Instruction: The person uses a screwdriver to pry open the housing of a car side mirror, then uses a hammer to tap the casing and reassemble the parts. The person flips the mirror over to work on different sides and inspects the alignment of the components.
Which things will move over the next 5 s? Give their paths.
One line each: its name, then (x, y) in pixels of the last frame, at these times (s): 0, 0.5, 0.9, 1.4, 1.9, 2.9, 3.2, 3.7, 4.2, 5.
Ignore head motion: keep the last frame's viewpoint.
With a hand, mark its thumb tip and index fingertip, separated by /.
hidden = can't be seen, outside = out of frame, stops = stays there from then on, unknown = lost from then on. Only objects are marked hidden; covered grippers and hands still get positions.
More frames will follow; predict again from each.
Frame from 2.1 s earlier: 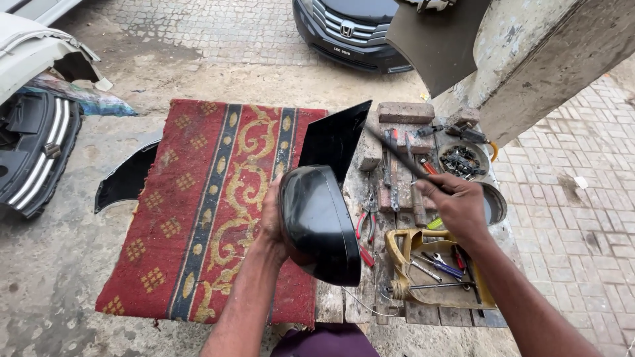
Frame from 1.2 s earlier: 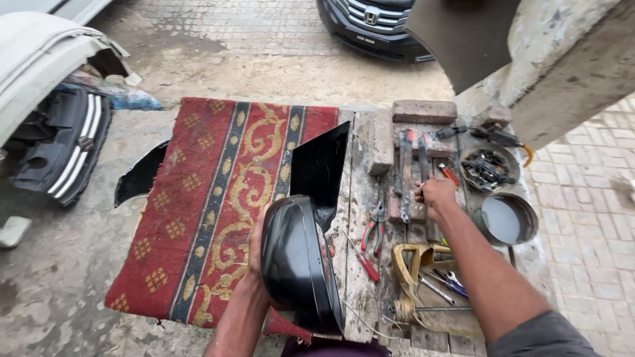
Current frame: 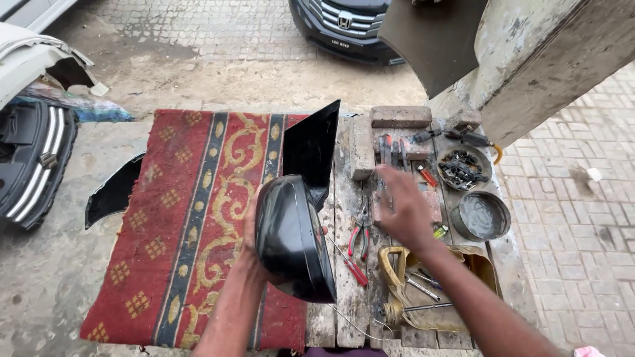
black car side mirror: (296, 218) (264, 219) (255, 221) (272, 214) (263, 228) (297, 258) (302, 262) (302, 252) (300, 251) (316, 250)
left hand: (280, 182)/(301, 188) (235, 179)/(258, 186) (226, 181)/(252, 187) (249, 178)/(267, 179) (233, 200)/(265, 200) (250, 201)/(298, 206) (252, 199)/(310, 198) (245, 209)/(290, 204) (244, 213)/(288, 207) (269, 203)/(309, 204)
right hand: (381, 192)/(372, 167) (325, 215)/(304, 188) (329, 199)/(302, 170) (333, 225)/(303, 197) (340, 238)/(317, 203) (362, 212)/(316, 182) (372, 227)/(338, 203) (369, 241)/(346, 224) (368, 242)/(345, 227) (376, 199)/(328, 152)

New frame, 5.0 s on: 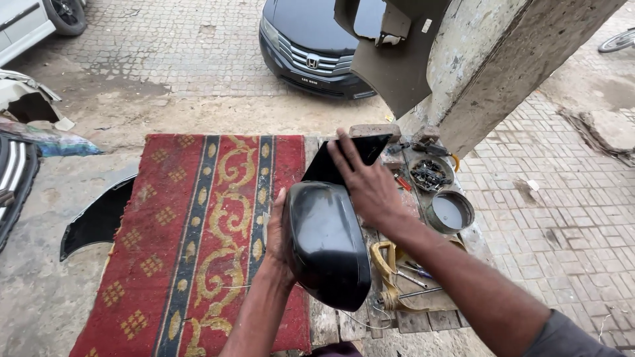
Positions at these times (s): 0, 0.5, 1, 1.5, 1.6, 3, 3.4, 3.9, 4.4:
black car side mirror: (327, 226) (317, 224) (310, 220) (300, 215) (305, 213) (304, 217) (315, 213) (316, 201) (319, 198)
left hand: (287, 187)/(317, 190) (279, 195)/(308, 196) (276, 199)/(306, 198) (273, 199)/(311, 200) (276, 199)/(314, 201) (268, 195)/(320, 204) (278, 182)/(307, 183) (266, 187)/(316, 182) (270, 188)/(322, 182)
right hand: (370, 183)/(330, 146) (348, 227)/(325, 209) (369, 216)/(344, 193) (359, 222)/(343, 192) (352, 231)/(335, 198) (359, 238)/(356, 217) (354, 198)/(355, 183) (360, 208)/(339, 210) (370, 216)/(328, 198)

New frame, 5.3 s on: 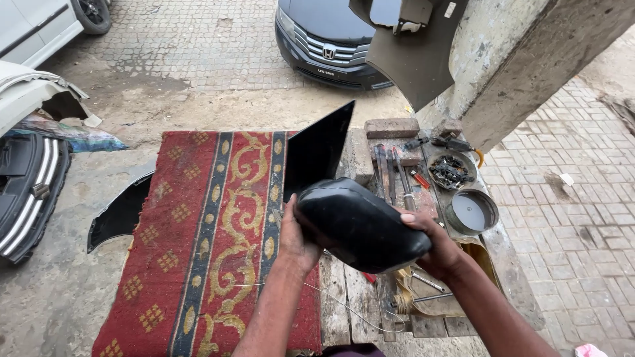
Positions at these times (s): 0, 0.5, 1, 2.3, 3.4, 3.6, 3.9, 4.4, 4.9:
black car side mirror: (347, 213) (339, 218) (331, 205) (338, 211) (340, 188) (340, 188) (341, 189) (336, 193) (338, 204)
left hand: (294, 192)/(319, 196) (288, 200)/(308, 202) (272, 204)/(298, 207) (291, 194)/(299, 192) (278, 189)/(304, 201) (281, 189)/(305, 203) (283, 189)/(304, 204) (288, 191)/(301, 208) (299, 192)/(309, 208)
right hand: (403, 218)/(369, 209) (389, 220)/(360, 210) (390, 209)/(381, 217) (408, 195)/(391, 207) (413, 191)/(384, 199) (424, 175)/(383, 186) (416, 180)/(387, 191) (366, 246)/(384, 171) (364, 256)/(368, 177)

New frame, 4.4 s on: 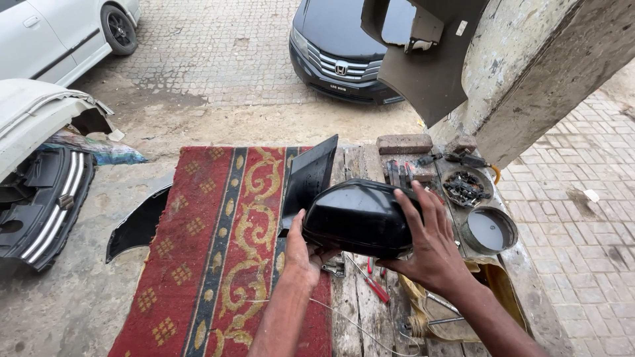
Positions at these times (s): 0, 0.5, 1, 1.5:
black car side mirror: (349, 211) (351, 222) (361, 225) (366, 235)
left hand: (301, 208)/(314, 225) (313, 210)/(322, 226) (289, 199)/(320, 212) (273, 203)/(315, 208)
right hand: (380, 266)/(398, 190) (378, 276)/(382, 196) (371, 267)/(390, 205) (381, 252)/(383, 223)

